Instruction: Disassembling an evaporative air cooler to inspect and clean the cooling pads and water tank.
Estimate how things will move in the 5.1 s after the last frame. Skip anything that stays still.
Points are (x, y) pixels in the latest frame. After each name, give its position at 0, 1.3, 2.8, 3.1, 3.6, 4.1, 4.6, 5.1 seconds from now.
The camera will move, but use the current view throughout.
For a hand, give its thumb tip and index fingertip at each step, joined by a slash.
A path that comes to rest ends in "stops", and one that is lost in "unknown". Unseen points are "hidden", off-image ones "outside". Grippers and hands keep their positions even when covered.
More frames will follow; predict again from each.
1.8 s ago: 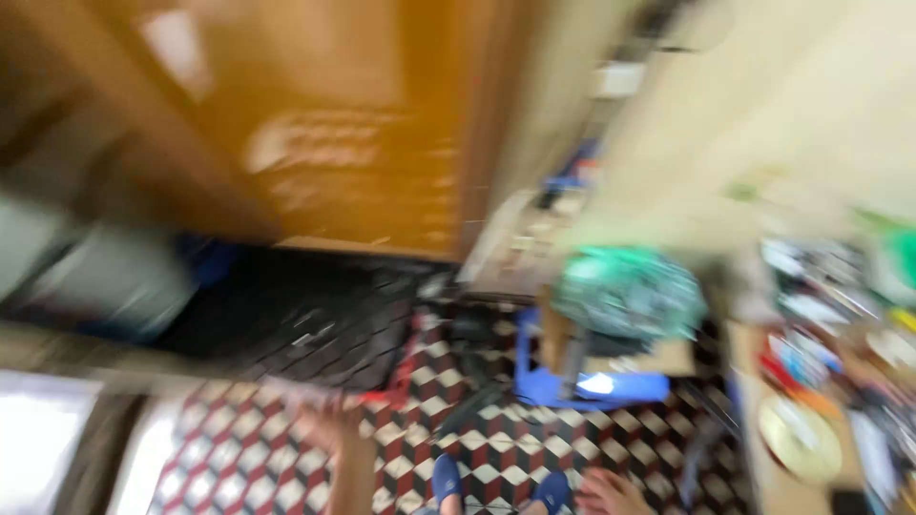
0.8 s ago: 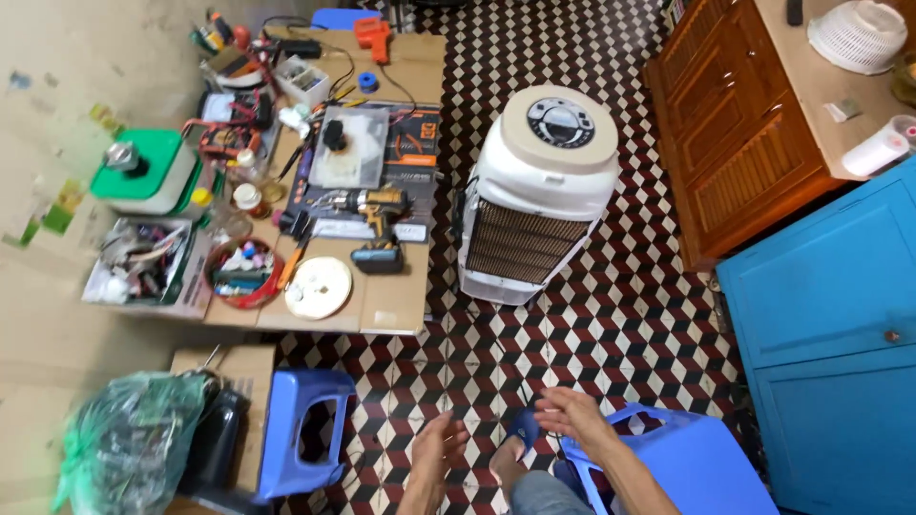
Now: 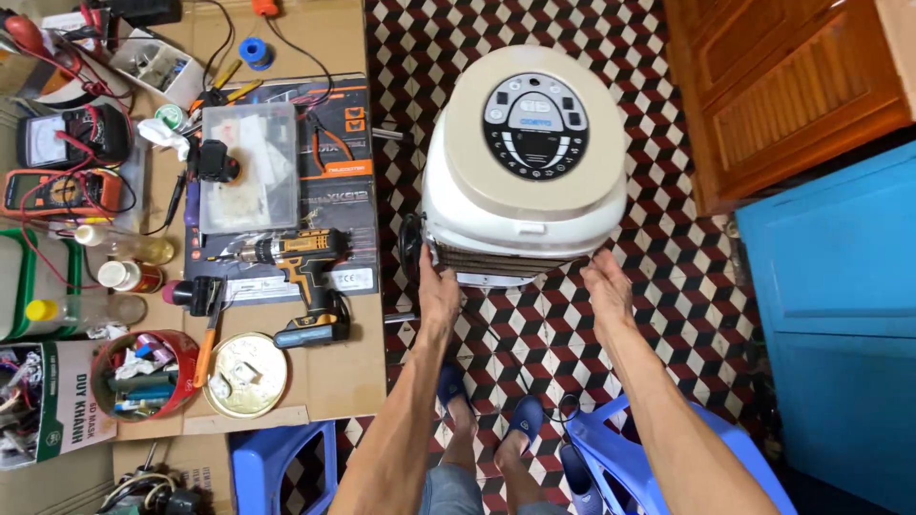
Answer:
honeycomb cooling pad in black frame: (508, 263) (518, 253) (510, 262) (507, 265) (553, 323) (672, 325) (725, 269) (680, 162)
left hand: (447, 268)/(424, 240) (454, 256)/(437, 225) (460, 268)/(445, 233) (454, 271)/(438, 234) (491, 370)/(475, 325) (571, 283)/(568, 302) (687, 201)/(686, 241) (658, 98)/(652, 134)
right hand: (583, 271)/(592, 250) (581, 262)/(597, 246) (577, 245)/(575, 258) (575, 251)/(571, 259) (637, 344)/(628, 348) (817, 392)/(813, 380) (907, 272)/outside (863, 34)/(809, 61)

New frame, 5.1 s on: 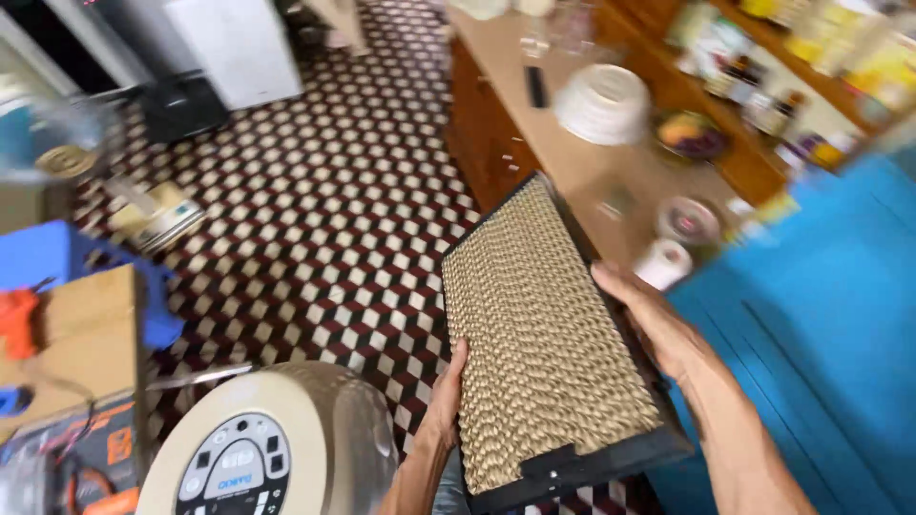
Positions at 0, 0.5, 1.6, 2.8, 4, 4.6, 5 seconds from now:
honeycomb cooling pad in black frame: (544, 343) (418, 198) (233, 125) outside outside outside outside
left hand: (461, 344)/(488, 352) (354, 229)/(359, 245) (162, 144)/(143, 102) outside outside outside outside
right hand: (600, 275)/(585, 271) (463, 167)/(462, 153) (279, 123)/(263, 125) outside outside outside outside

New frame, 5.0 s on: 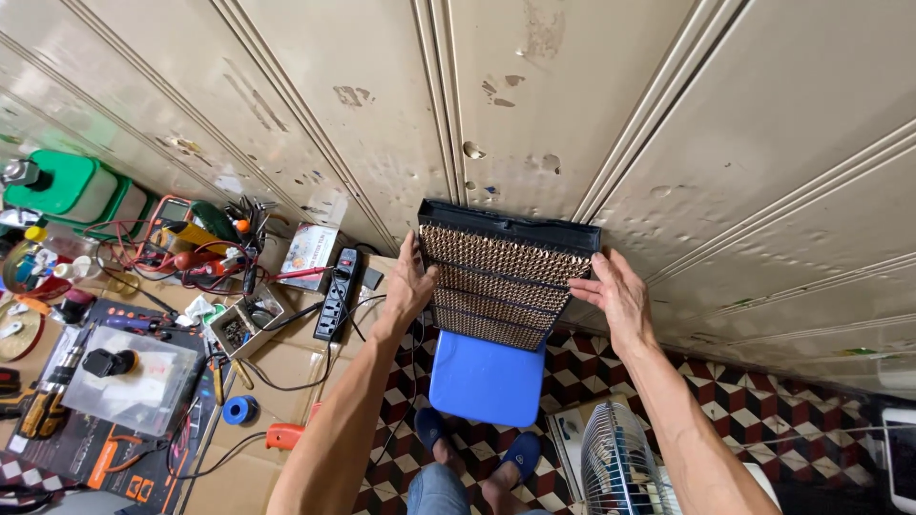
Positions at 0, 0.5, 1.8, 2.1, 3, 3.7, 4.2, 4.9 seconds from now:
honeycomb cooling pad in black frame: (501, 279) (495, 277) (489, 412) (485, 424) (535, 283) (535, 285) (517, 293) (487, 269)
left hand: (434, 265)/(409, 229) (413, 258)/(400, 236) (413, 388)/(429, 406) (387, 470)/(399, 424) (443, 357)/(408, 289) (449, 317)/(442, 276) (439, 332)/(415, 305) outside
right hand: (598, 256)/(594, 248) (535, 259)/(547, 234) (551, 398)/(551, 412) (554, 437)/(566, 421) (563, 371)/(567, 353) (554, 330)/(557, 328) (563, 342)/(577, 323) outside/(413, 497)

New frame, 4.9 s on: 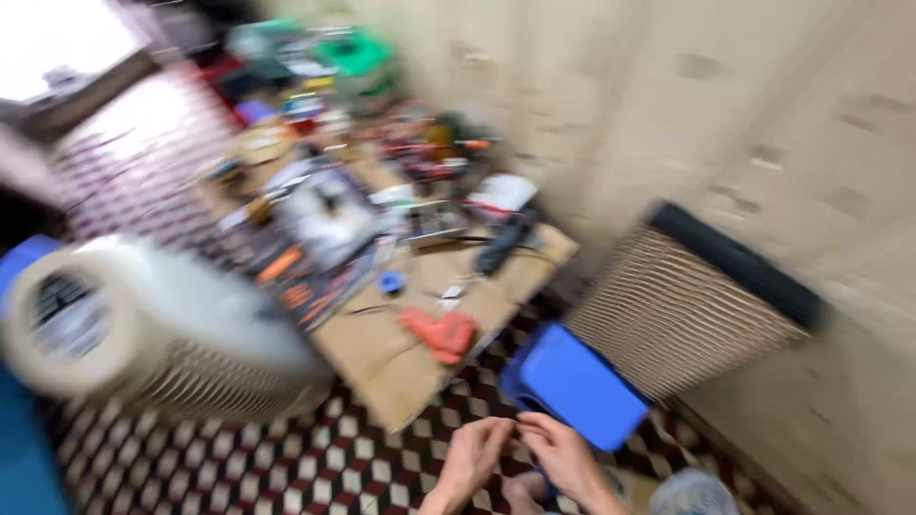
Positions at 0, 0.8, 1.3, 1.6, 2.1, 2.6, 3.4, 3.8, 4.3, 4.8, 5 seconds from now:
left hand: (505, 424)/(511, 429) outside (163, 476)/(175, 462) (82, 421)/(101, 407) outside outside (13, 298)/(32, 303) (38, 321)/(43, 331) (109, 321)/(111, 327) (191, 362)/(204, 367) (200, 360)/(214, 367)
right hand: (523, 433)/(518, 418) outside/(265, 492) (119, 389)/(144, 360) (14, 333)/(28, 297) outside outside outside/(9, 223) outside outside/(5, 265) (109, 368)/(132, 367) (120, 390)/(140, 386)

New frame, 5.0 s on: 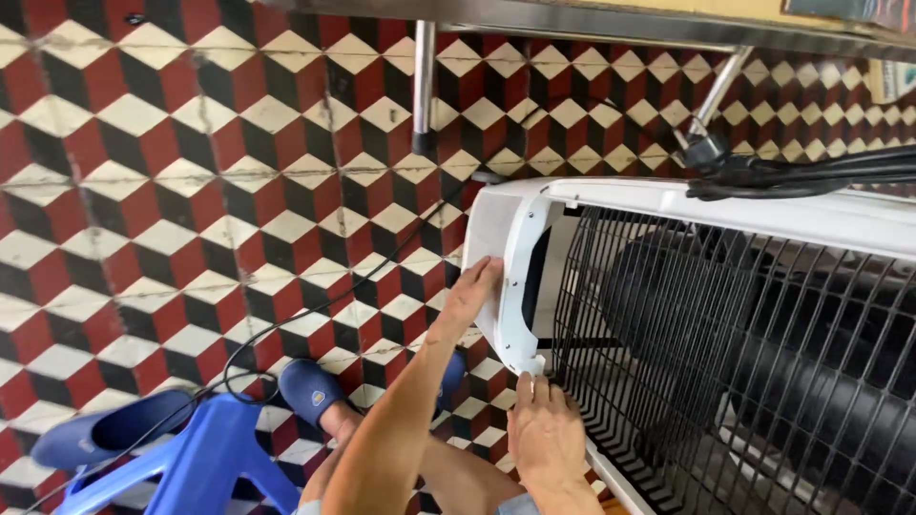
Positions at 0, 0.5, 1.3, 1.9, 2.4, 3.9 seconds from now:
translucent water tank with black rim: (490, 265) (486, 250) (485, 261) (465, 291) (440, 298) hidden
left hand: (497, 264)/(487, 260) (501, 270)/(492, 261) (480, 246)/(476, 249) (387, 252)/(411, 255) (428, 311)/(341, 267) unknown
right hand: (515, 413)/(528, 376) (533, 401)/(529, 368) (532, 407)/(530, 375) (581, 415)/(571, 383) (604, 467)/(600, 417) unknown

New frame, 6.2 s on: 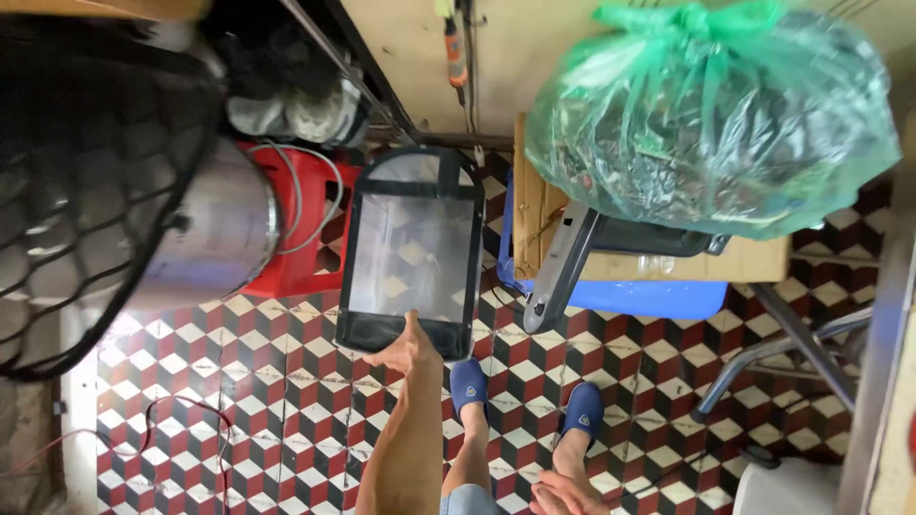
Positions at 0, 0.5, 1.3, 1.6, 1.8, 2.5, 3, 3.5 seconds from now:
translucent water tank with black rim: (412, 253) (462, 221) stops
left hand: (417, 312)/(367, 353) (416, 302)/(391, 312) outside outside outside outside outside outside

